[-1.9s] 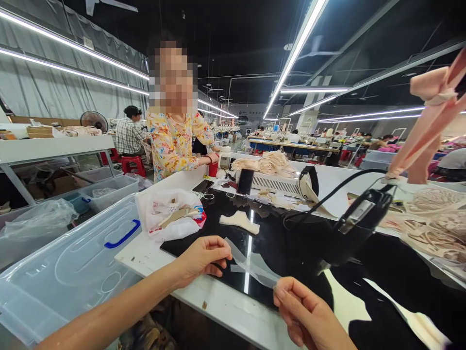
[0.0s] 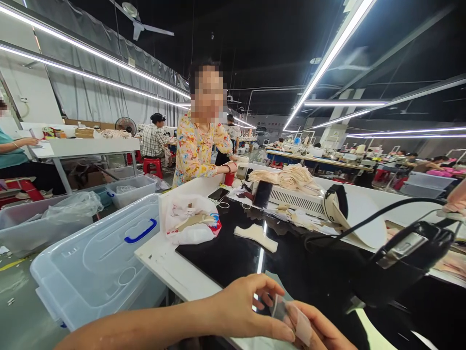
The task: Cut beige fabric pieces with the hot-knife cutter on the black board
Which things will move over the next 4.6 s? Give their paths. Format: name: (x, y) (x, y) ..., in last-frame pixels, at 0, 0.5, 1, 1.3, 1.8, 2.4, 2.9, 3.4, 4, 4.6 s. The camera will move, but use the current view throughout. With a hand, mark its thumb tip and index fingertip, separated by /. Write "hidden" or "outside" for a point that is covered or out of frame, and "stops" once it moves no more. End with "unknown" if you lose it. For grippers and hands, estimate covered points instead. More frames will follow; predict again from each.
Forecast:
translucent mesh fabric piece: (285, 310) (279, 294) (278, 294) (277, 287) (272, 285) (271, 285) (272, 286) (277, 287) stops
left hand: (297, 349)/(284, 302) (283, 297)/(267, 298) (290, 299)/(280, 306) (281, 284)/(275, 280) (264, 281)/(262, 281) (263, 280)/(260, 282) (264, 281)/(260, 283) (273, 289)/(272, 292) (279, 297)/(279, 293) (281, 298)/(279, 292)

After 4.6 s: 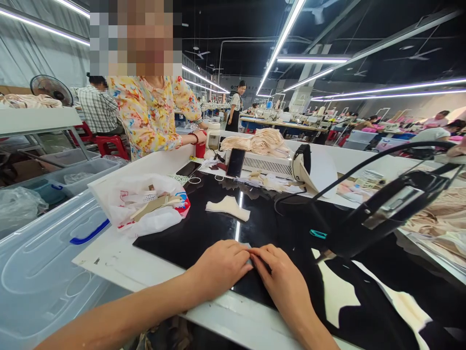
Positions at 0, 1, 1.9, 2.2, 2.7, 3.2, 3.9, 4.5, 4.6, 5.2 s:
translucent mesh fabric piece: (248, 253) (254, 262) (258, 269) (258, 268) (258, 269) (257, 269) (256, 261) (254, 264) (254, 264) (258, 267)
black hot-knife cutter: (377, 214) (377, 214) (308, 202) (305, 203) (306, 200) (298, 200) (302, 205) (363, 232) (366, 231) (360, 228)
left hand: (252, 267)/(251, 260) (252, 276)/(251, 266) (262, 289)/(251, 273) (263, 289)/(252, 273) (262, 289)/(251, 273) (261, 288)/(251, 271) (256, 280)/(247, 273) (257, 285)/(254, 270) (257, 285)/(254, 270) (261, 286)/(259, 270)
right hand: (253, 252)/(247, 255) (377, 228)/(451, 208) (279, 204)/(293, 206) (280, 206)/(295, 207) (279, 203)/(292, 201) (274, 202)/(286, 201) (280, 205)/(290, 204) (322, 227)/(338, 218) (326, 227)/(340, 223) (318, 227)/(331, 232)

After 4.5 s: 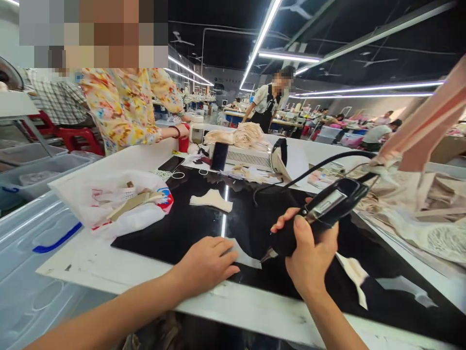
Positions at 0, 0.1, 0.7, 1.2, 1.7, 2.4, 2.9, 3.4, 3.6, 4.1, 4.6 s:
translucent mesh fabric piece: (236, 251) (236, 250) (240, 253) (225, 242) (225, 242) (226, 240) (235, 243) (224, 250) (224, 251) (220, 251) (218, 252)
black hot-knife cutter: (322, 212) (323, 211) (317, 209) (318, 208) (315, 208) (321, 214) (311, 207) (272, 202) (262, 200) (252, 198) (246, 197)
left hand: (239, 269)/(236, 255) (239, 268)/(236, 256) (242, 269)/(241, 255) (255, 282)/(254, 265) (257, 280)/(255, 265) (257, 277)/(255, 264) (238, 271)/(250, 261) (197, 263)/(201, 246) (204, 259)/(205, 249) (203, 260)/(204, 252) (194, 247)/(200, 245)
right hand: (291, 211)/(305, 203) (295, 211)/(306, 207) (288, 211)/(299, 215) (290, 211)/(300, 213) (291, 212)/(298, 215) (297, 215)/(306, 217) (281, 210)/(295, 208) (244, 207)/(259, 203) (231, 204)/(247, 202) (224, 202)/(240, 200) (221, 203)/(234, 200)

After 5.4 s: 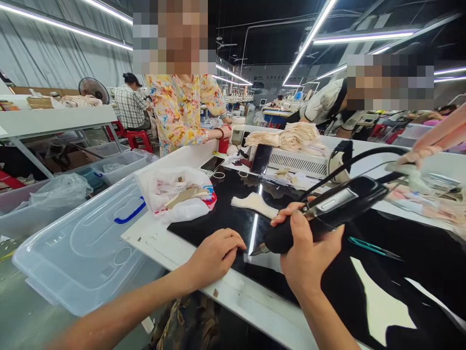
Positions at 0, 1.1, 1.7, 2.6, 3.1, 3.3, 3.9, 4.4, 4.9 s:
translucent mesh fabric piece: (267, 260) (268, 260) (269, 264) (274, 265) (274, 265) (274, 266) (275, 269) (275, 262) (277, 265)
black hot-knife cutter: (329, 209) (341, 218) (370, 213) (351, 205) (344, 207) (343, 206) (358, 218) (391, 230) (363, 214)
left hand: (234, 248)/(246, 254) (247, 267)/(254, 264) (254, 256)/(265, 248) (258, 280)/(268, 253) (257, 279)/(264, 253) (257, 280)/(265, 254) (256, 285)/(272, 257) (259, 283)/(273, 254) (261, 287)/(274, 253)
right hand: (291, 207)/(309, 205) (304, 212)/(321, 209) (323, 208)/(348, 212) (312, 203)/(334, 199) (306, 204)/(328, 198) (307, 202)/(328, 198) (311, 213)/(331, 206) (330, 224)/(357, 216) (321, 209)/(345, 204)

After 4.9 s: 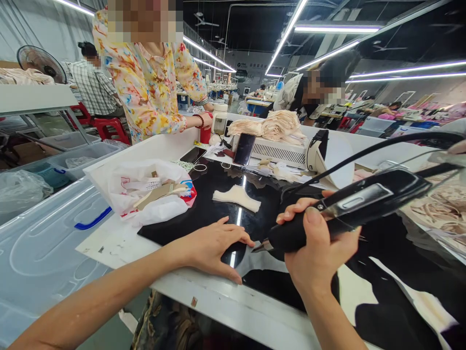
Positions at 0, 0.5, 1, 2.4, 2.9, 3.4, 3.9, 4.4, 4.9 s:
translucent mesh fabric piece: (258, 261) (258, 259) (259, 261) (251, 252) (247, 245) (246, 247) stops
black hot-knife cutter: (347, 208) (333, 204) (336, 213) (349, 229) (374, 217) (349, 204) (346, 210) (343, 209) (343, 215)
left hand: (242, 285)/(256, 248) (242, 287)/(254, 247) (242, 287)/(254, 249) (241, 272)/(242, 261) (225, 225)/(236, 232) (238, 239)/(245, 238) (247, 280)/(258, 251) (246, 279)/(257, 251) (244, 276)/(256, 251)
right hand: (304, 204)/(327, 197) (291, 202)/(311, 195) (290, 209)/(310, 201) (301, 225)/(324, 210) (323, 212)/(347, 204) (304, 200)/(323, 196) (300, 206)/(323, 200) (301, 205)/(319, 206) (295, 211)/(314, 210)

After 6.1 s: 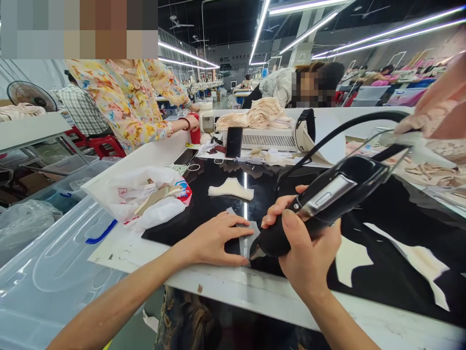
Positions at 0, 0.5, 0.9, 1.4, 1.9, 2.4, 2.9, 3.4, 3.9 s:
black hot-knife cutter: (326, 202) (332, 203) (354, 187) (330, 177) (318, 187) (324, 183) (310, 190) (308, 194) (310, 205)
left hand: (247, 267)/(257, 236) (243, 242)/(248, 238) (246, 248)/(247, 249) (243, 241)/(250, 240) (243, 242)/(251, 241) (243, 253)/(254, 247) (242, 258)/(255, 248) (241, 263)/(256, 249) (244, 270)/(256, 252)
right hand: (279, 208)/(300, 193) (292, 203)/(310, 193) (302, 189)/(327, 182) (288, 183)/(309, 176) (278, 191)/(299, 181) (285, 186)/(304, 180) (275, 193)/(292, 188) (271, 200)/(290, 189) (268, 205)/(290, 191)

